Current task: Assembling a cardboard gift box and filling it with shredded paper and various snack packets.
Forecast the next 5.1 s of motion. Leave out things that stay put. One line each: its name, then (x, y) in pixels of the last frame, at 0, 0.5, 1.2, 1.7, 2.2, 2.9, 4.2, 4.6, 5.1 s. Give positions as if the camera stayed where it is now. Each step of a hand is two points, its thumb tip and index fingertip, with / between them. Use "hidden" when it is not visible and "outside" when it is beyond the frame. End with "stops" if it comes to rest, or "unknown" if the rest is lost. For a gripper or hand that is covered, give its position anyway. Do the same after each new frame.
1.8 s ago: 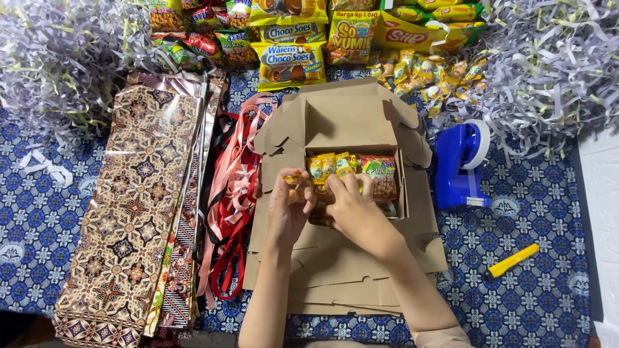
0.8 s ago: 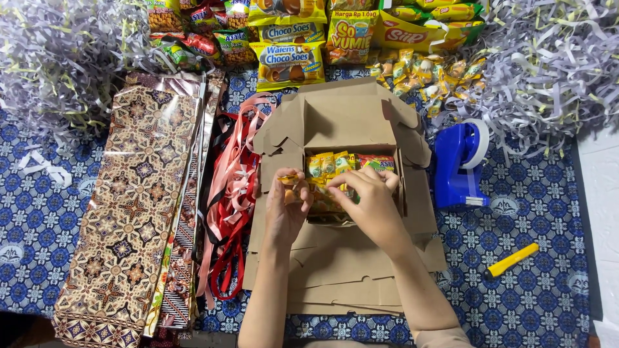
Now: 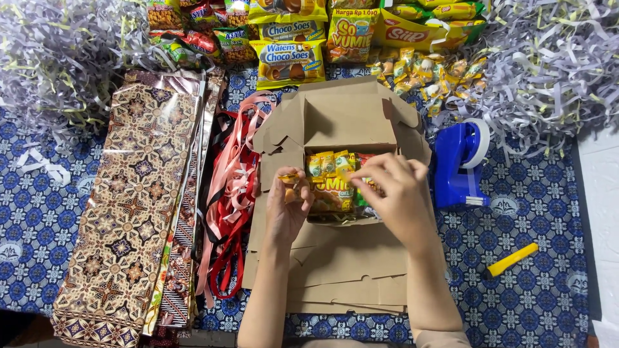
small yellow wrapped candy: (297, 190) (318, 192) (313, 197) stops
small yellow wrapped candy: (289, 178) (280, 177) (280, 180) (288, 184) (327, 180) (325, 190) stops
small yellow wrapped candy: (290, 195) (283, 195) (284, 196) (289, 199) (287, 200) (293, 199) (342, 188) stops
left hand: (278, 179)/(291, 172) (269, 177)/(284, 170) (270, 181)/(285, 173) (278, 185)/(293, 172) (289, 192)/(290, 157) (280, 190)/(295, 169) (316, 188)/(293, 150) (321, 187)/(299, 151) (321, 186)/(300, 151)
right hand: (353, 181)/(353, 181) (326, 198)/(327, 193) (323, 192)/(333, 192) (324, 182)/(328, 176) (335, 188)/(333, 185) (334, 199)/(331, 195) (344, 187)/(344, 173) (343, 188)/(342, 180) (338, 195)/(340, 186)

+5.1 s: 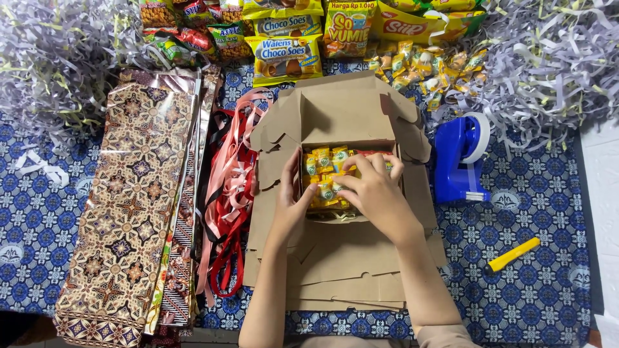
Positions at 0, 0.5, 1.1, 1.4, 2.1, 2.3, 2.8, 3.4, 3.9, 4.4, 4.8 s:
small yellow wrapped candy: hidden hidden hidden hidden (426, 87) (374, 167) (356, 186) stops
left hand: (320, 184)/(298, 149) (306, 179)/(289, 148) (285, 169)/(286, 149) (286, 168)/(287, 150) (285, 167)/(286, 150) (285, 167)/(286, 151) (285, 168)/(286, 151) (301, 175)/(293, 148) (309, 176)/(297, 145) stops
right hand: (337, 193)/(339, 183) (355, 173)/(353, 167) (462, 129)/(454, 115) (415, 84)/(404, 80) (414, 95)/(414, 75) (381, 168)/(370, 157) (360, 195)/(357, 194) (353, 143)/(343, 132) (326, 103)/(301, 85) (318, 103)/(303, 94) (308, 112)/(303, 100)

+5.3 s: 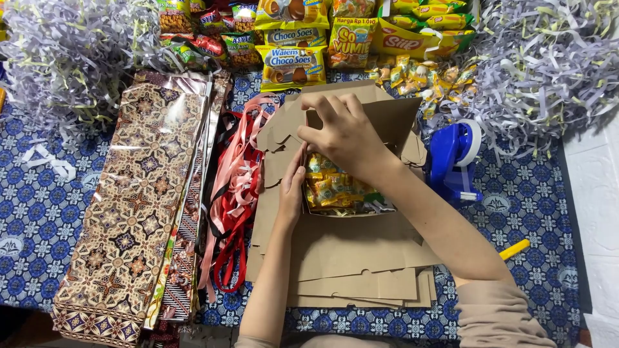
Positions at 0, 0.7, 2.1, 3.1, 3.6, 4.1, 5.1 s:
left hand: (302, 166)/(304, 144) (302, 165)/(302, 144) (305, 165)/(306, 144) (308, 170)/(308, 144) (310, 174)/(302, 147) (323, 189)/(326, 161) (322, 181)/(325, 157)
right hand: (311, 146)/(302, 127) (299, 165)/(313, 157) (311, 183)/(302, 182) (315, 202)/(306, 195) (395, 200)/(390, 188) (423, 197)/(407, 160) (425, 178)/(408, 155)

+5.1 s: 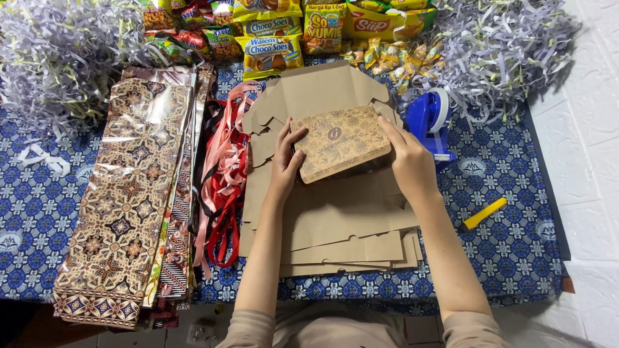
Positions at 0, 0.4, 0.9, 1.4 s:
right hand: (397, 140)/(379, 119) (394, 131)/(373, 115) (397, 140)/(379, 122) (406, 156)/(388, 124)

